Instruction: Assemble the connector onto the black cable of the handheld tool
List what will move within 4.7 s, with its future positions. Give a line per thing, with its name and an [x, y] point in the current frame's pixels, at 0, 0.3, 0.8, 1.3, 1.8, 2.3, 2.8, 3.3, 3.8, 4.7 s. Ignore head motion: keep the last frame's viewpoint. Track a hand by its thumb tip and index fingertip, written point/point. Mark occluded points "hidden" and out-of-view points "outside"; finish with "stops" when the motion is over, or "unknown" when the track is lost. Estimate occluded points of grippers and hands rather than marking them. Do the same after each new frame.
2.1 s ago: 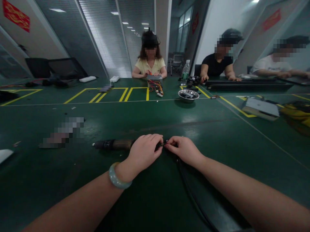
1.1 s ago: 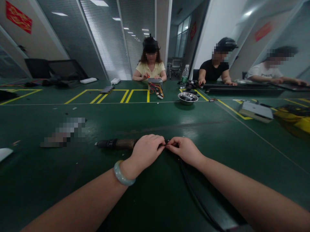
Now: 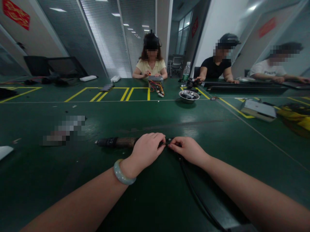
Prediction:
left hand: [164, 145]/[164, 143] [164, 145]/[165, 142] [162, 146]/[163, 144] [162, 146]/[164, 142] [164, 147]/[163, 144] [165, 149]/[164, 146] [164, 149]/[163, 146] [164, 147]/[162, 144] [166, 151]/[164, 145] [162, 149]/[165, 145]

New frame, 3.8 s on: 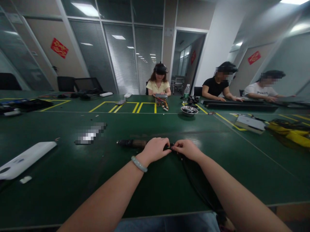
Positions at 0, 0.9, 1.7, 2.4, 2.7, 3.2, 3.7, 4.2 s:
left hand: [171, 150]/[169, 146] [168, 148]/[170, 145] [168, 148]/[170, 147] [169, 149]/[170, 139] [169, 150]/[170, 146] stops

